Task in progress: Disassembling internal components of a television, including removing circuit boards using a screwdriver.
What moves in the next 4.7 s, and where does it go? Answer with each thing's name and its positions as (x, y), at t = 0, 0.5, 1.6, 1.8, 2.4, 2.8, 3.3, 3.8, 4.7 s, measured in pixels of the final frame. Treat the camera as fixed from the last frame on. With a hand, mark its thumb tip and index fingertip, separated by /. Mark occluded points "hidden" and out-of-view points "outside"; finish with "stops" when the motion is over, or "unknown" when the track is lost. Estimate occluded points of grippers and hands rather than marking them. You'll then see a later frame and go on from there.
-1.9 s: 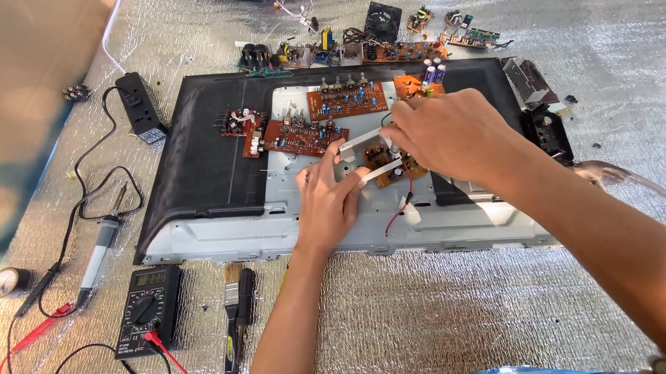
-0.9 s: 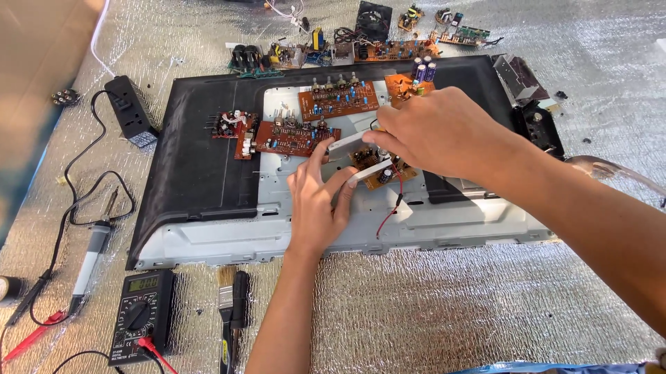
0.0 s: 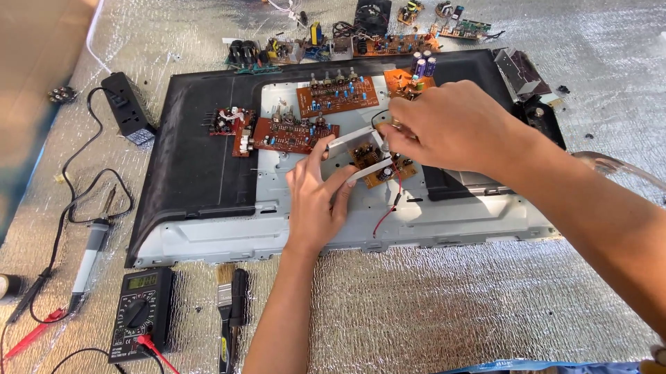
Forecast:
right hand: (390, 133)/(416, 134) (390, 132)/(384, 123) (381, 137)/(389, 132) (385, 144)/(394, 137) (393, 156)/(394, 130) (389, 140)/(388, 123) (390, 142)/(395, 129) (388, 143)/(389, 128) (398, 148)/(406, 132)

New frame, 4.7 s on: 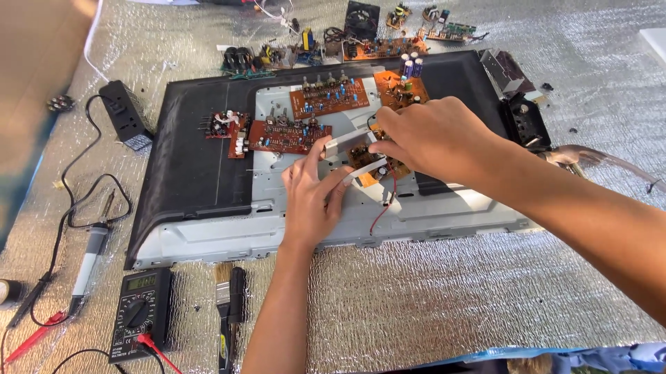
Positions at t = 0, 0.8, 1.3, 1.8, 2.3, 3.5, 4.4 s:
orange circuit board with aluminium heatsink: (371, 157) (373, 159) (371, 149) (345, 116) (353, 122) (388, 176) (415, 229)
clear-handled tester screwdriver: hidden hidden (482, 78) (498, 143) (509, 151) (516, 150) (507, 155)
left hand: (347, 177)/(350, 174) (350, 179)/(352, 174) (331, 181)/(354, 172) (346, 121)/(338, 107) (388, 150)/(413, 143) (369, 242)/(355, 239) (386, 294)/(357, 310)
right hand: (387, 145)/(395, 130) (388, 149)/(389, 139) (500, 89)/(515, 79) (515, 146)/(517, 145) (525, 154)/(529, 153) (538, 157)/(539, 158) (528, 162)/(530, 162)

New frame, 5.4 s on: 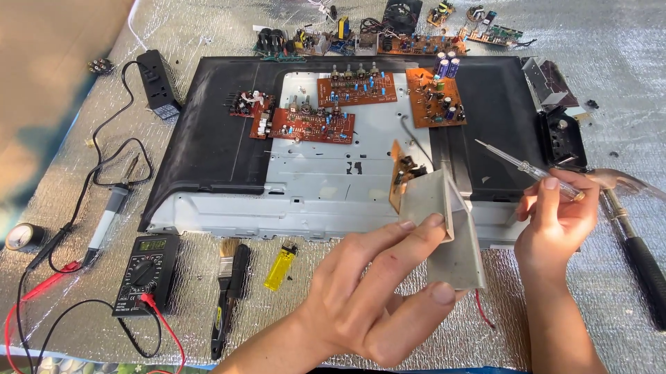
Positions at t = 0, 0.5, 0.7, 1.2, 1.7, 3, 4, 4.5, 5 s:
orange circuit board with aluminium heatsink: (431, 213) (430, 223) (430, 221) (355, 157) (362, 211) (384, 160) (382, 164) (369, 166) (384, 164)
clear-handled tester screwdriver: (530, 169) (530, 169) (530, 170) hidden hidden (498, 171) (404, 139) (377, 159) (397, 149)
left hand: (456, 285)/(446, 287) (472, 298)/(461, 296) (472, 297)/(440, 283) (298, 132)/(320, 118) (299, 167)/(318, 142) (364, 183)/(339, 131) (367, 192)/(349, 151) (371, 193)/(354, 153) (373, 193)/(354, 149)
right hand: (551, 179)/(555, 179) (552, 178)/(555, 179) (551, 178)/(553, 179) (550, 175)/(553, 175) (546, 175)/(549, 175) (518, 181)/(522, 174) (387, 149)/(415, 138) (370, 169)/(394, 159) (384, 161)/(397, 149)

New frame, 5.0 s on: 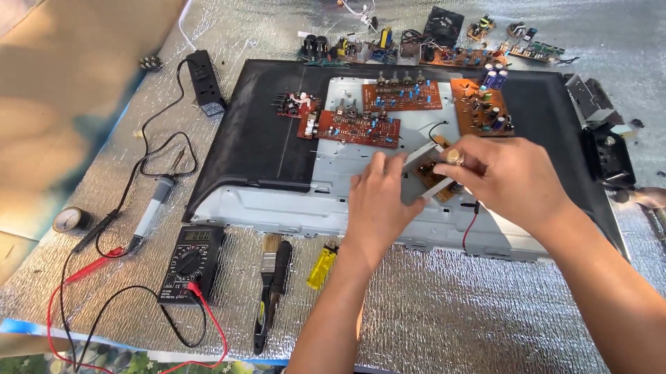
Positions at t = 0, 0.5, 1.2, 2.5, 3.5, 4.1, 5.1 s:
orange circuit board with aluminium heatsink: (435, 172) (441, 171) (441, 152) (437, 149) (426, 141) stops
clear-handled tester screwdriver: (454, 158) (481, 136) (588, 144) (571, 153) (560, 152) (560, 154) (568, 147)
left hand: (421, 202)/(404, 157) (418, 206)/(403, 161) (435, 178)/(404, 144) (410, 152)/(407, 128) (411, 147)/(373, 107) (374, 154)/(368, 122) (381, 153)/(375, 133)
right hand: (440, 170)/(453, 158) (454, 140)/(464, 139) (596, 155)/(591, 143) (574, 164)/(572, 153) (566, 166)/(561, 155) (565, 166)/(564, 155) (559, 167)/(551, 153)

